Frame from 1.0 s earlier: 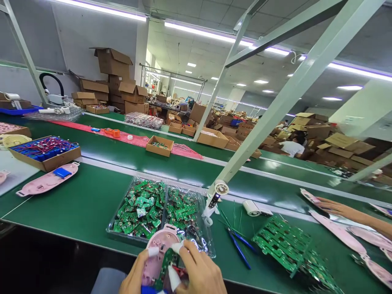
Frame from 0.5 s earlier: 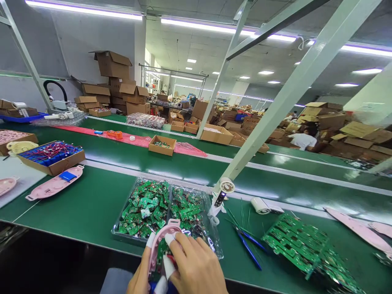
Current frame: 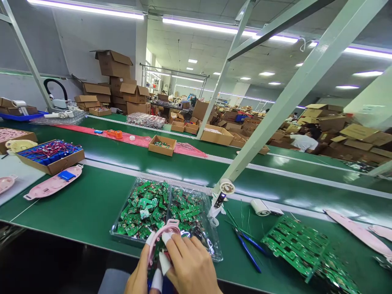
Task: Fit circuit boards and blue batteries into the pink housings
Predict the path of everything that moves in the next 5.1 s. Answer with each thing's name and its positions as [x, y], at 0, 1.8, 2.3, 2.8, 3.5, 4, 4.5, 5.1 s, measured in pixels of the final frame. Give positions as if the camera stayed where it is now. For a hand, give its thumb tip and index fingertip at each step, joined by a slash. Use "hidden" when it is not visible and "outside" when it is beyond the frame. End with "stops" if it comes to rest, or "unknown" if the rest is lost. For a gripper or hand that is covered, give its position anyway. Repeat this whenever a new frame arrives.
pink housing with blue battery: [160, 260] [157, 238] [161, 240] [156, 226] [155, 244] [161, 249] [164, 247] [163, 238]
pink oval cover: hidden [166, 264] [170, 266] [165, 254] [186, 232] [185, 229] [183, 227] [180, 224]
small green circuit board: [159, 253] hidden hidden [155, 220] [152, 218] [153, 220] [160, 230] [162, 231]
right hand: [172, 248]/[165, 246] [174, 247]/[175, 230] [169, 244]/[164, 232] [182, 261]/[182, 245] [162, 277]/[160, 276] unknown

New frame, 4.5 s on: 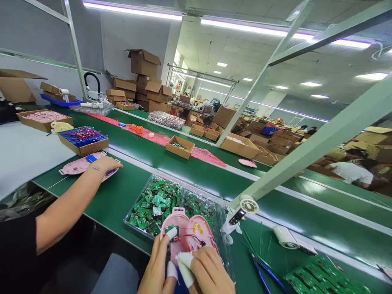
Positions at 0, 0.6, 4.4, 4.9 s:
pink housing with blue battery: [176, 249] [177, 241] hidden hidden
pink housing with blue battery: [107, 171] [107, 171] [107, 171] [117, 167]
right hand: [190, 262]/[182, 261] [186, 255]/[180, 264] unknown

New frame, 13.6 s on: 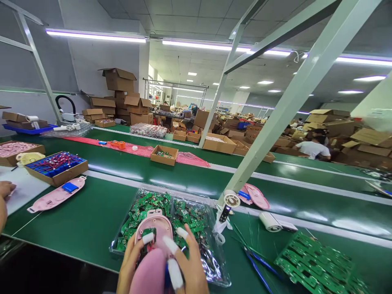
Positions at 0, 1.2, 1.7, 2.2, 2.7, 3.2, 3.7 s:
pink housing with blue battery: [154, 243] hidden [164, 255] [164, 266] [169, 254] [168, 255] [166, 251]
pink oval cover: [149, 274] hidden hidden hidden [191, 247] [186, 247] [183, 249]
small green circuit board: [149, 238] hidden [161, 227] [157, 239] [166, 247] hidden hidden

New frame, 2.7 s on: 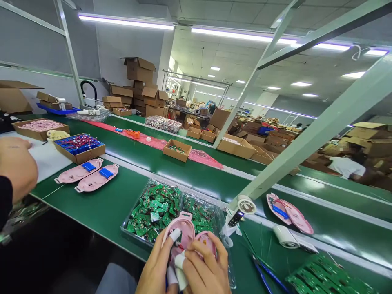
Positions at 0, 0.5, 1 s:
pink oval cover: [205, 243] [201, 241] [197, 242]
left hand: [159, 281]/[174, 235] [160, 282]/[174, 236] [165, 263]/[179, 234]
right hand: [189, 261]/[179, 265] [187, 262]/[178, 268] [182, 257]/[173, 267]

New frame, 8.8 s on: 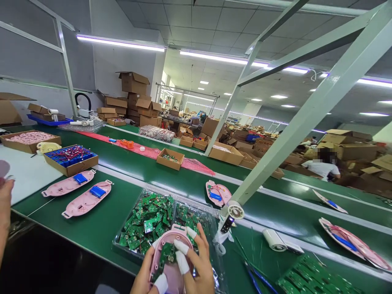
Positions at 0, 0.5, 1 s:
small green circuit board: [168, 254] [164, 253] [164, 264]
right hand: [183, 253]/[174, 243] [179, 262]/[171, 242] [183, 275]/[168, 253]

